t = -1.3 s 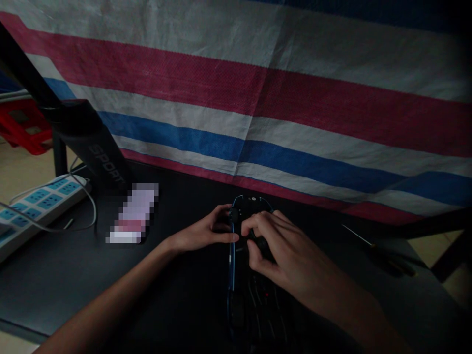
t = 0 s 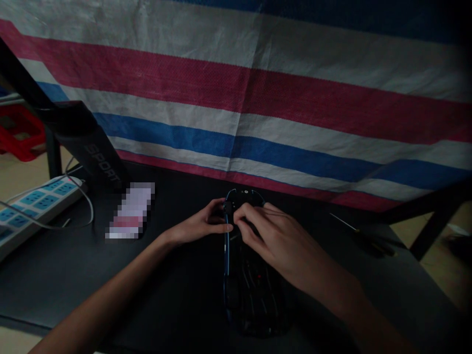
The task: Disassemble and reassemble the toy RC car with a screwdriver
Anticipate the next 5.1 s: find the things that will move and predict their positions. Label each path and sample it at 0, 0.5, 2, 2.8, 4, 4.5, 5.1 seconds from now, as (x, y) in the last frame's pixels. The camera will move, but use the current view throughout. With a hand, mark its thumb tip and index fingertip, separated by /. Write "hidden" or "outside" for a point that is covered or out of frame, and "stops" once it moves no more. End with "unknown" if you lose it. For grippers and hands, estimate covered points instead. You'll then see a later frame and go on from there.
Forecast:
black toy car chassis: (254, 269) (254, 270) (253, 267) (256, 255) (258, 258) (257, 255) (261, 275)
short black-handled screwdriver: (250, 225) (252, 226) (253, 237) (298, 213) hidden hidden hidden
right hand: (240, 226)/(237, 230) (242, 225)/(237, 225) (260, 245)/(237, 245) (298, 209)/(288, 192) (227, 203)/(246, 185) (231, 201)/(246, 186) (233, 238)/(241, 199)

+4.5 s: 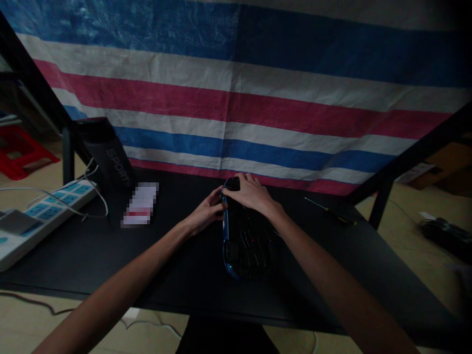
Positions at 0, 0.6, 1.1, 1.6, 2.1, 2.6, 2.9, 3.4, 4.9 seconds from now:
black toy car chassis: (247, 230) (249, 240) (258, 219) (285, 216) (282, 223) (282, 225) (281, 223) stops
blue toy car body shell: (226, 230) (228, 231) (240, 231) (242, 229) (237, 228) stops
left hand: (229, 206)/(229, 185) (229, 206)/(227, 186) (229, 205)/(228, 187) (227, 203)/(225, 186) (225, 200)/(224, 184) stops
right hand: (223, 189)/(234, 178) (226, 214)/(231, 187) (254, 197)/(248, 187) (288, 197)/(278, 191) (288, 208)/(280, 201) (288, 213)/(278, 207) (287, 211)/(277, 206) stops

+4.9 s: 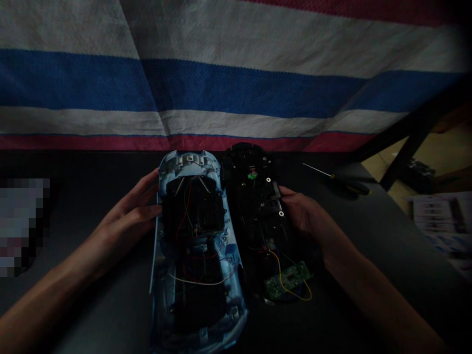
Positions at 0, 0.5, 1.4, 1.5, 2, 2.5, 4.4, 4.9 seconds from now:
black toy car chassis: (263, 216) (263, 217) (263, 218) (263, 218) (263, 219) (264, 218) hidden (293, 204)
left hand: (159, 203)/(165, 173) (159, 202)/(164, 173) (159, 203)/(163, 174) (159, 203)/(163, 174) (161, 202)/(166, 173) (159, 203)/(163, 174) (158, 210)/(163, 170) (160, 213)/(165, 172)

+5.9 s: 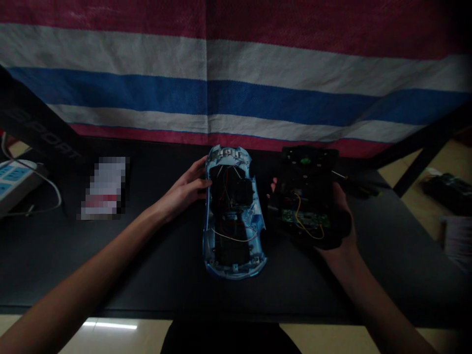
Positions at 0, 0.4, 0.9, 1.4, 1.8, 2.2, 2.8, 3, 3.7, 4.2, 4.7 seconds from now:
black toy car chassis: (308, 198) (313, 195) (313, 198) (315, 201) (317, 197) (314, 197) (317, 197) (314, 197) (313, 197) (308, 198) (276, 207)
right hand: (333, 181)/(292, 175) (341, 181)/(299, 174) (340, 180)/(295, 173) (340, 180)/(292, 174) (345, 180)/(296, 172) (344, 180)/(295, 174) (347, 179)/(298, 172) (345, 180)/(294, 174) (344, 179)/(290, 177) (340, 180)/(285, 182) (289, 176)/(274, 155)

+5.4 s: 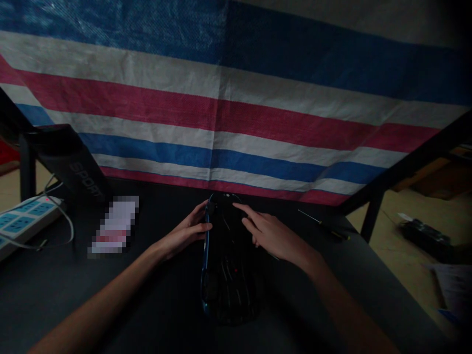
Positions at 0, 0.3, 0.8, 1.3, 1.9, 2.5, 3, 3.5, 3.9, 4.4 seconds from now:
short black-handled screwdriver: hidden hidden (260, 239) (282, 230) (270, 239) (266, 238) (266, 234) (261, 236) (272, 236) (275, 231)
right hand: (241, 219)/(231, 205) (245, 223)/(241, 203) (253, 245)/(256, 242) (274, 237)/(271, 230) (261, 245)/(260, 246) (260, 243)/(256, 244) (249, 240)/(247, 241) (248, 241)/(248, 238) (265, 216)/(256, 225) (273, 224)/(270, 224)

